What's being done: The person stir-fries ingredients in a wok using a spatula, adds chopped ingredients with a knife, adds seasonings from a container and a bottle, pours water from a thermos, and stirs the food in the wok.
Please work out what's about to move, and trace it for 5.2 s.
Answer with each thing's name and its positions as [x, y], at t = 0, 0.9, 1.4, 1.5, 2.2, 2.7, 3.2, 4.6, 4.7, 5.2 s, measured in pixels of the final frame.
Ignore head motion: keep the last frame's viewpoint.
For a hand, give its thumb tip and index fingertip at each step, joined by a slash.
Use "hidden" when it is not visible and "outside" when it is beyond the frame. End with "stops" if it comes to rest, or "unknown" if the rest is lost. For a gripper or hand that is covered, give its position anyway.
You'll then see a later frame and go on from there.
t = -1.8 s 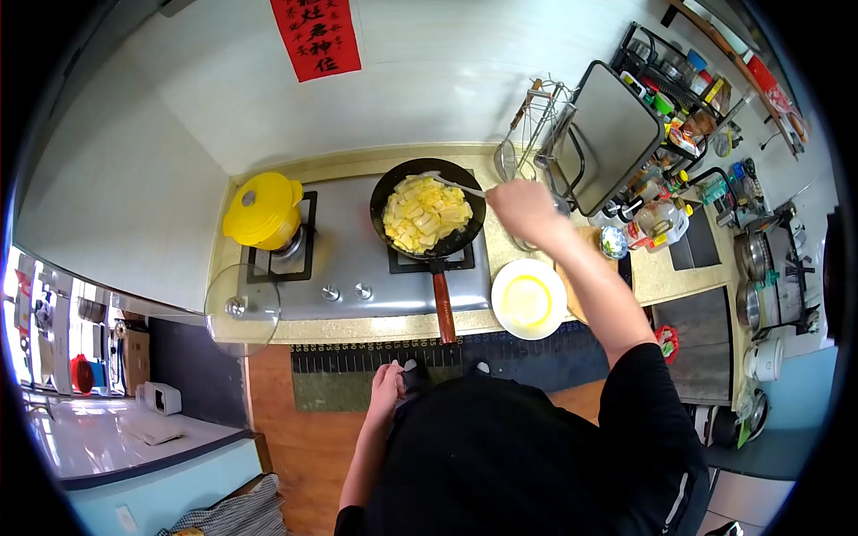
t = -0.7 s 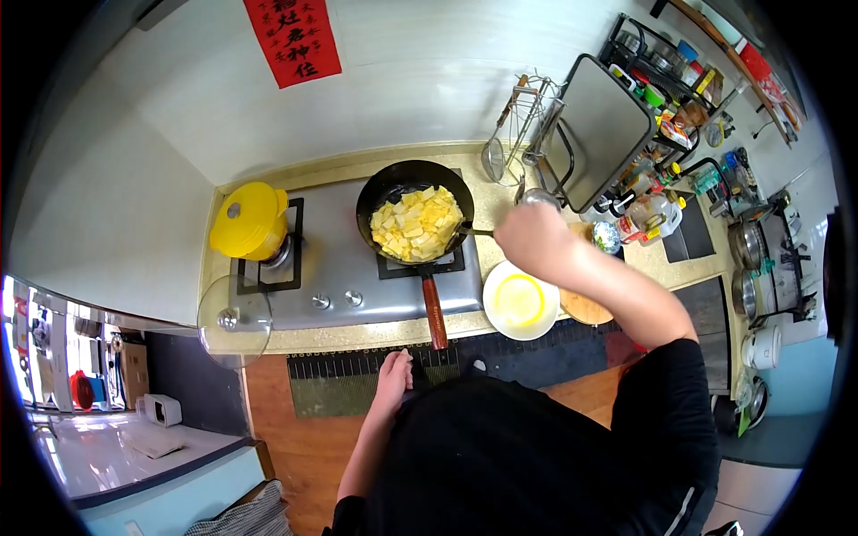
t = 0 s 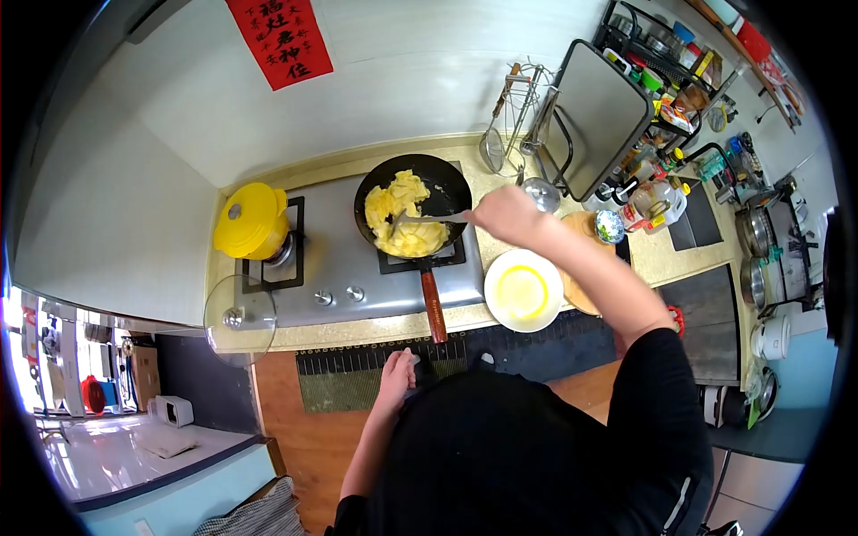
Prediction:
metal spatula: [432, 218] [445, 211] [436, 219] [447, 215] [427, 212] [450, 210] [460, 243] [504, 219] [507, 218] [500, 209]
white shallow bowl: [523, 291] [523, 291] [523, 291] [523, 291] [523, 291] [523, 291] [523, 291] [523, 291] [522, 291] [506, 318]
left hand: [406, 350]/[413, 358] [399, 354]/[407, 363] [402, 351]/[408, 360] [401, 351]/[408, 360] [398, 355]/[405, 363] [401, 352]/[408, 359] [422, 342]/[428, 351] [500, 314]/[501, 319] [502, 313]/[502, 315] [480, 342]/[481, 327]
right hand: [492, 219]/[489, 218] [492, 231]/[493, 232] [497, 231]/[497, 230] [506, 223]/[506, 222] [475, 242]/[458, 220] [502, 265]/[498, 264] [497, 301]/[489, 310] [550, 286]/[540, 286] [555, 286]/[544, 284] [550, 262]/[540, 264]

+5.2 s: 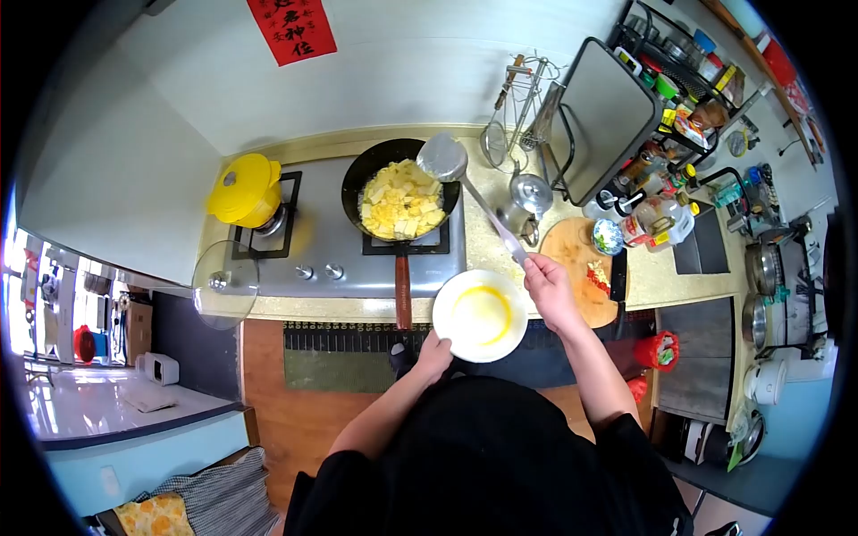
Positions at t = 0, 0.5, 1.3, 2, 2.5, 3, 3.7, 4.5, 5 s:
metal spatula: [477, 198] [465, 197] [461, 231] [456, 237] [454, 239] [454, 240] [453, 240] [456, 237] [475, 205]
white shallow bowl: [480, 316] [348, 347] [370, 152] [391, 148] [393, 150] [398, 151] [399, 153] [359, 152] [327, 190]
left hand: [450, 337]/[454, 322] [326, 383]/[326, 374] [343, 134]/[341, 128] [371, 130]/[373, 122] [375, 135]/[376, 125] [378, 138]/[379, 131] [381, 141]/[381, 133] [325, 142]/[321, 143] [294, 223]/[300, 217]
right hand: [525, 260]/[514, 262] [504, 251]/[497, 252] [499, 309]/[497, 303] [495, 314]/[493, 310] [496, 315]/[496, 311] [495, 314]/[495, 311] [495, 315]/[495, 312] [496, 311]/[496, 310] [519, 263]/[508, 264]

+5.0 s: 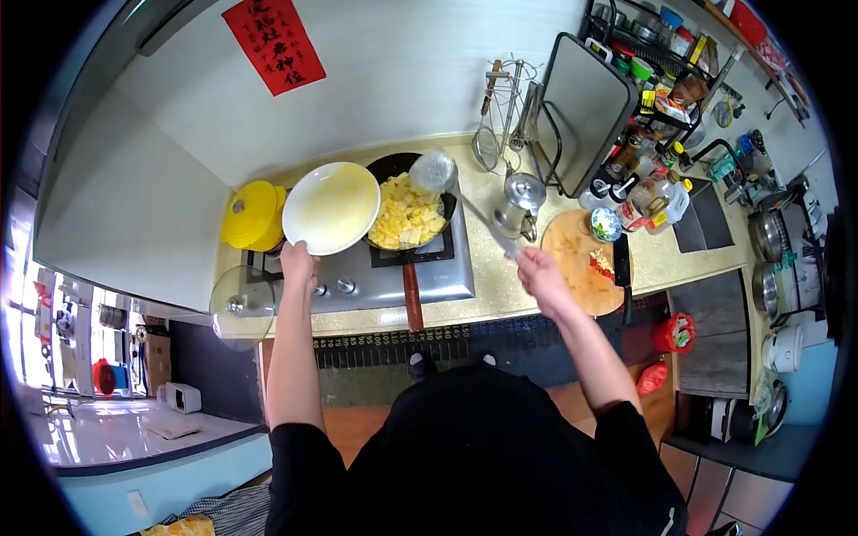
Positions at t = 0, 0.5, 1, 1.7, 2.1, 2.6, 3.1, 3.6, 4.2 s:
metal spatula: [469, 206] [466, 166] [464, 204] [417, 196] [382, 211] [392, 192] [400, 202] [380, 193] [404, 220]
white shallow bowl: [331, 208] [503, 306] [510, 296] stops
left hand: [304, 242]/[308, 235] [461, 328]/[465, 319] [484, 314]/[484, 310] [404, 317]/[422, 324] [429, 319]/[425, 325] stops
right hand: [517, 256]/[507, 258] [529, 205]/[522, 211] [509, 232]/[507, 230] [472, 174]/[478, 171] [392, 172]/[404, 162] [433, 201]/[436, 203] [429, 151]/[439, 154] [410, 149]/[414, 153] [444, 214]/[449, 217]

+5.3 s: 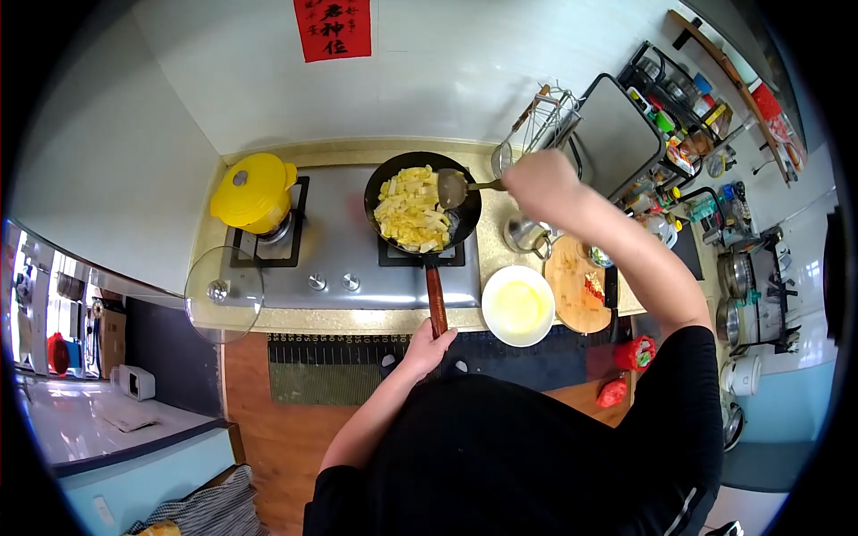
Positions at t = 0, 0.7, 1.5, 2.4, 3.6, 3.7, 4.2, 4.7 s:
metal spatula: [471, 186] [425, 159] [470, 223] [479, 205] [455, 239] [473, 237] [463, 216] [469, 214]
right hand: [532, 194]/[533, 190] [469, 143]/[470, 143] [526, 222]/[528, 218] [530, 227]/[530, 229] [504, 267]/[504, 264] [519, 267]/[516, 262] [506, 246]/[501, 236] [524, 242]/[510, 227]

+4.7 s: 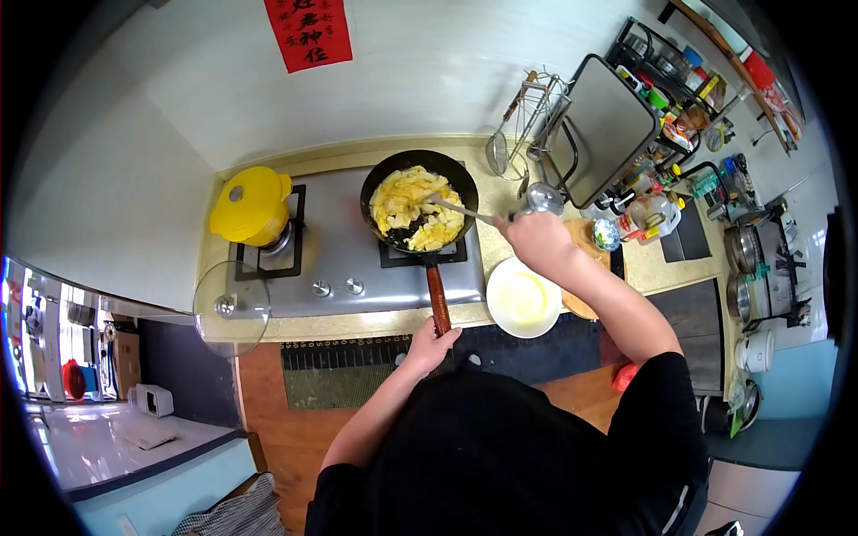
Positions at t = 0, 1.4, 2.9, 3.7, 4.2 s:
metal spatula: [463, 210] [443, 213] [451, 205] [464, 210] [485, 212]
left hand: [459, 329]/[451, 328] [460, 330]/[451, 329] [436, 335]/[433, 341] [420, 335]/[424, 347] [394, 335]/[403, 346]
right hand: [520, 234]/[506, 220] [492, 243]/[484, 231] [487, 238]/[478, 223] [509, 245]/[507, 239] [531, 247]/[524, 237]

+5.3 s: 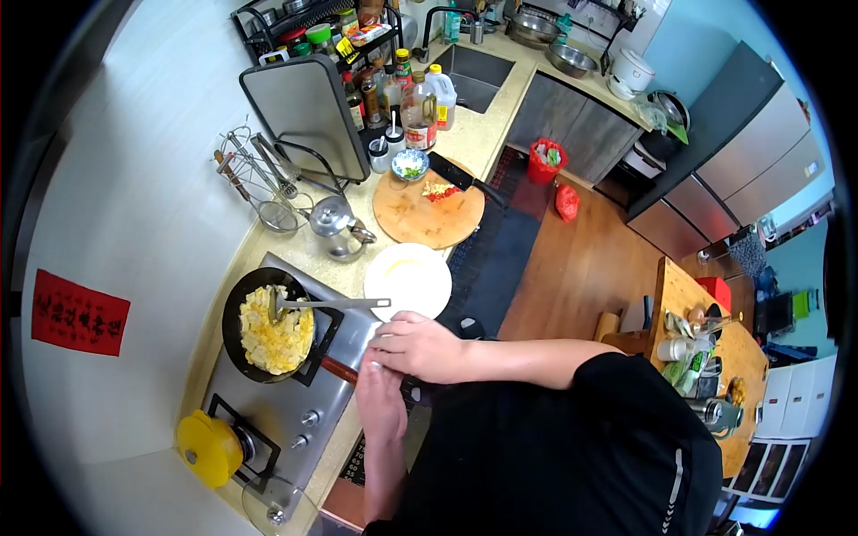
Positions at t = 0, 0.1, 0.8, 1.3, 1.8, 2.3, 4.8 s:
black cleaver: [453, 173] [453, 173] [453, 173] [453, 173] [450, 171] [466, 171] [449, 200]
chopped garlic and red chili: [438, 192] [438, 192] [438, 192] [438, 192] [438, 192] [444, 191] [282, 326]
small white scrap: hidden hidden [494, 215] [566, 151] hidden hidden hidden
left hand: [369, 362]/[377, 341] [397, 348]/[406, 333] [496, 216]/[483, 209] [505, 217]/[495, 211] [438, 183]/[422, 182] [452, 178]/[425, 172] [208, 322]/[219, 320]
right hand: [396, 367]/[378, 353] [419, 356]/[410, 347] [511, 204]/[499, 205] [572, 147]/[567, 150] [478, 183]/[483, 181] [497, 186]/[492, 179] [483, 201]/[483, 195]

